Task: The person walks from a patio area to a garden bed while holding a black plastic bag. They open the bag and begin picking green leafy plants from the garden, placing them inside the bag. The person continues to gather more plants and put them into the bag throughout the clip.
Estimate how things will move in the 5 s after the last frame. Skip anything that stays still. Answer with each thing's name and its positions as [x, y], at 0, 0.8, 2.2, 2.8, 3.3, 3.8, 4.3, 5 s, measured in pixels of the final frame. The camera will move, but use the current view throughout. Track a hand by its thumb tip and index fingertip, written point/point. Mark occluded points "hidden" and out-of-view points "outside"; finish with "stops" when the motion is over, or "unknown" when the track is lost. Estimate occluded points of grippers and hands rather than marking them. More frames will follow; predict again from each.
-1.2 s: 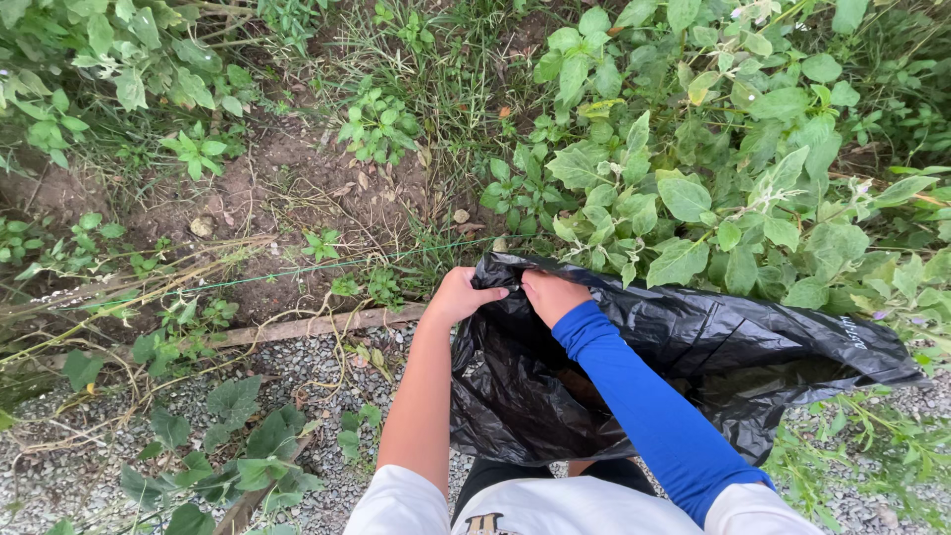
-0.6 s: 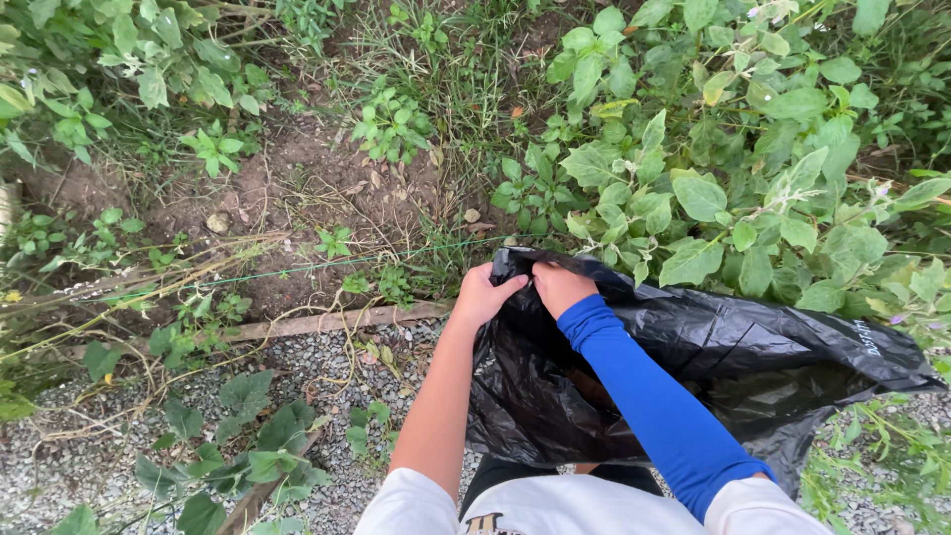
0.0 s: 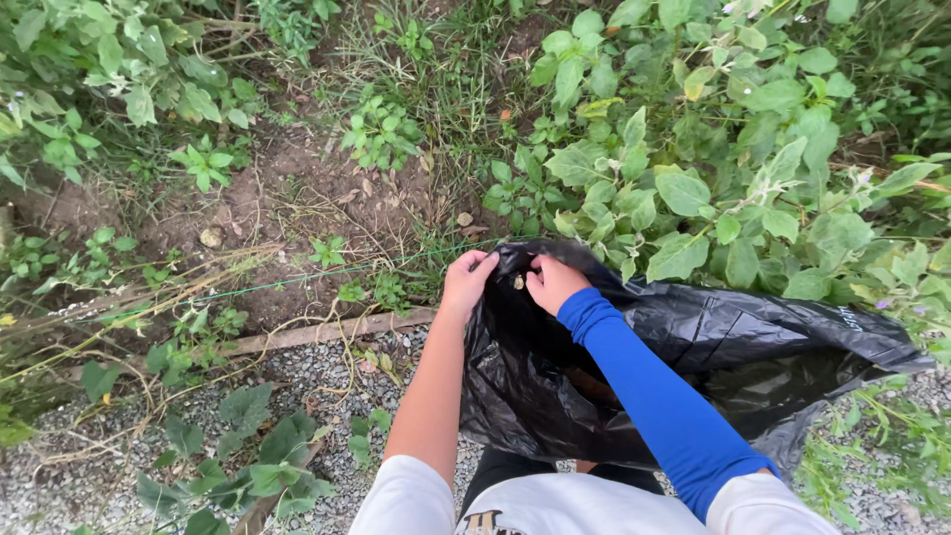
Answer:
black plastic bag: [681, 354] [673, 359] [674, 342] [669, 346] [671, 353] [658, 347] [637, 326] [802, 382]
left hand: [495, 257]/[493, 263] [461, 248]/[459, 247] [532, 299]/[515, 246] [513, 305]/[487, 252] [521, 285]/[520, 265] [549, 292]/[520, 237] [796, 415]/[823, 398] [909, 318]/outside
right hand: [527, 275]/[535, 265] [517, 291]/[534, 288] [540, 300]/[539, 296] [538, 300]/[535, 263] [572, 378]/[580, 336] [675, 429]/[691, 409] [741, 414]/[755, 388] [852, 368]/[890, 345]

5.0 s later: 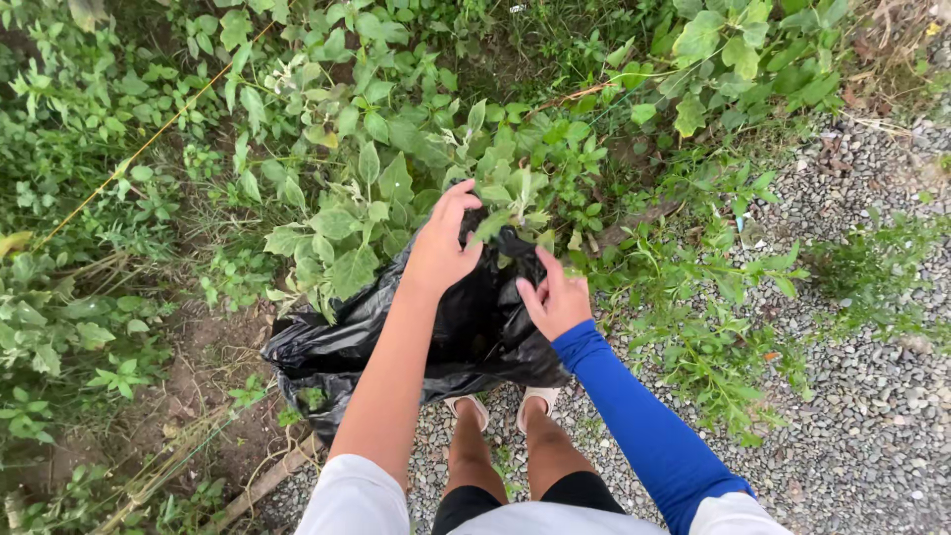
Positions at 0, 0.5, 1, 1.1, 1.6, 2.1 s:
black plastic bag: [453, 324] [404, 338] [431, 321] [431, 313] [432, 323] [423, 332]
left hand: [473, 237]/[474, 206] [469, 214]/[466, 209] [357, 388]/[365, 425] [376, 377]/[388, 405] [360, 438]/[384, 412] [339, 419]/[320, 427]
right hand: [520, 285]/[539, 251] [533, 231]/[529, 234] [538, 384]/[538, 360] [523, 374]/[531, 364] [536, 329]/[521, 329] [571, 339]/[566, 350]

